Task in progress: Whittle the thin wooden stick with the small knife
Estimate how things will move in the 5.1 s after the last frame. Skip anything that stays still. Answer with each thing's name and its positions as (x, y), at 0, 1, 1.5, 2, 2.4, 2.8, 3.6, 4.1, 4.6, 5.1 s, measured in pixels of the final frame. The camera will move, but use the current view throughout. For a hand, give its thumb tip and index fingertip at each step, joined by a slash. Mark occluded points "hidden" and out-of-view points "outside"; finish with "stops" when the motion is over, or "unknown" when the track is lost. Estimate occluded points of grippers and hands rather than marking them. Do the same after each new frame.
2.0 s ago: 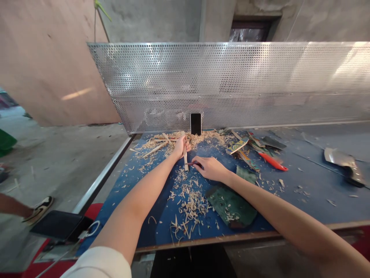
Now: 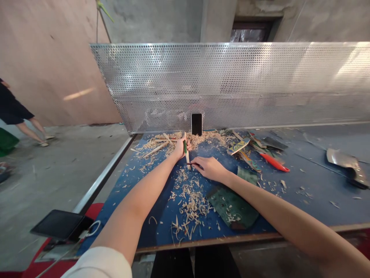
small dark-handled knife: (194, 164) (193, 163) (194, 164) (194, 165) (197, 163) (193, 162) (200, 157) (197, 162) stops
right hand: (194, 165)/(190, 166) (194, 165)/(193, 167) (194, 165)/(194, 170) (194, 166)/(197, 171) (196, 165)/(196, 168) (194, 165)/(194, 168) (199, 159)/(198, 161) (196, 164)/(195, 166) (197, 164)/(195, 165) (195, 163)/(192, 163)

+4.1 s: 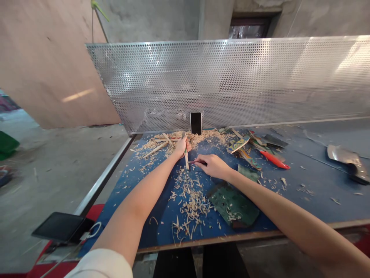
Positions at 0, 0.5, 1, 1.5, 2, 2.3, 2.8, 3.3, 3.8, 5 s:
thin wooden stick: (186, 152) (186, 151) (186, 152) (187, 152) (188, 151) (188, 151) (187, 151) (187, 151) (187, 151) (187, 143)
right hand: (196, 163)/(195, 165) (197, 163)/(195, 164) (194, 162)/(191, 163) (195, 158)/(191, 156) (195, 156)/(194, 158) (194, 155)/(193, 157) (194, 159)/(193, 162) (196, 166)/(197, 171) (200, 165)/(200, 170) (200, 167)/(193, 165)

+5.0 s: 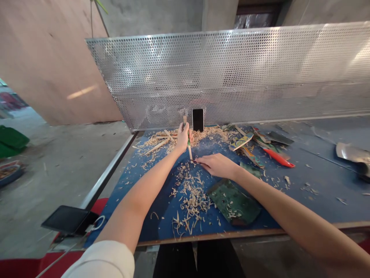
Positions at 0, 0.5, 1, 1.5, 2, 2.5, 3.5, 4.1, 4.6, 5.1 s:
thin wooden stick: (188, 141) (195, 136) (193, 137) (191, 138) (191, 138) (190, 139) hidden hidden (187, 142) (190, 140)
left hand: (190, 120)/(189, 125) (200, 118)/(200, 128) (198, 119)/(199, 127) (193, 117)/(194, 126) (192, 116)/(194, 126) (190, 117)/(191, 128) unknown
right hand: (201, 164)/(194, 162) (200, 163)/(197, 162) (201, 164)/(198, 163) (201, 165)/(198, 163) (202, 161)/(200, 162) (203, 163)/(200, 163) (202, 160)/(201, 161) (202, 164)/(200, 165) (202, 160)/(202, 162) (201, 161)/(200, 165)

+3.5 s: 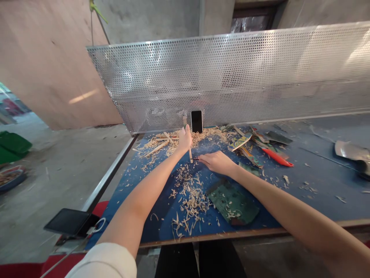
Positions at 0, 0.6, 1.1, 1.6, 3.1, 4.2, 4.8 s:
right hand: (201, 160)/(200, 161) (201, 165)/(200, 165) (201, 161)/(202, 163) (200, 162)/(200, 166) (198, 162)/(193, 159) (199, 161)/(194, 158) (198, 162)/(192, 162)

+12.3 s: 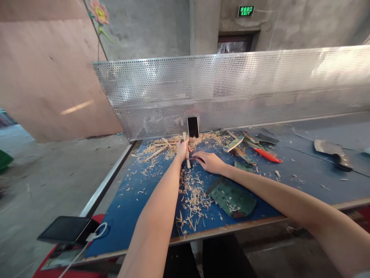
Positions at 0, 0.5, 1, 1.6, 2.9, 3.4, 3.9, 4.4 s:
right hand: (196, 159)/(190, 157) (196, 160)/(191, 161) (196, 161)/(190, 160) (196, 161)/(192, 162) (195, 162)/(194, 162) (194, 162)/(193, 164) (193, 166)/(193, 168) (194, 165)/(194, 167)

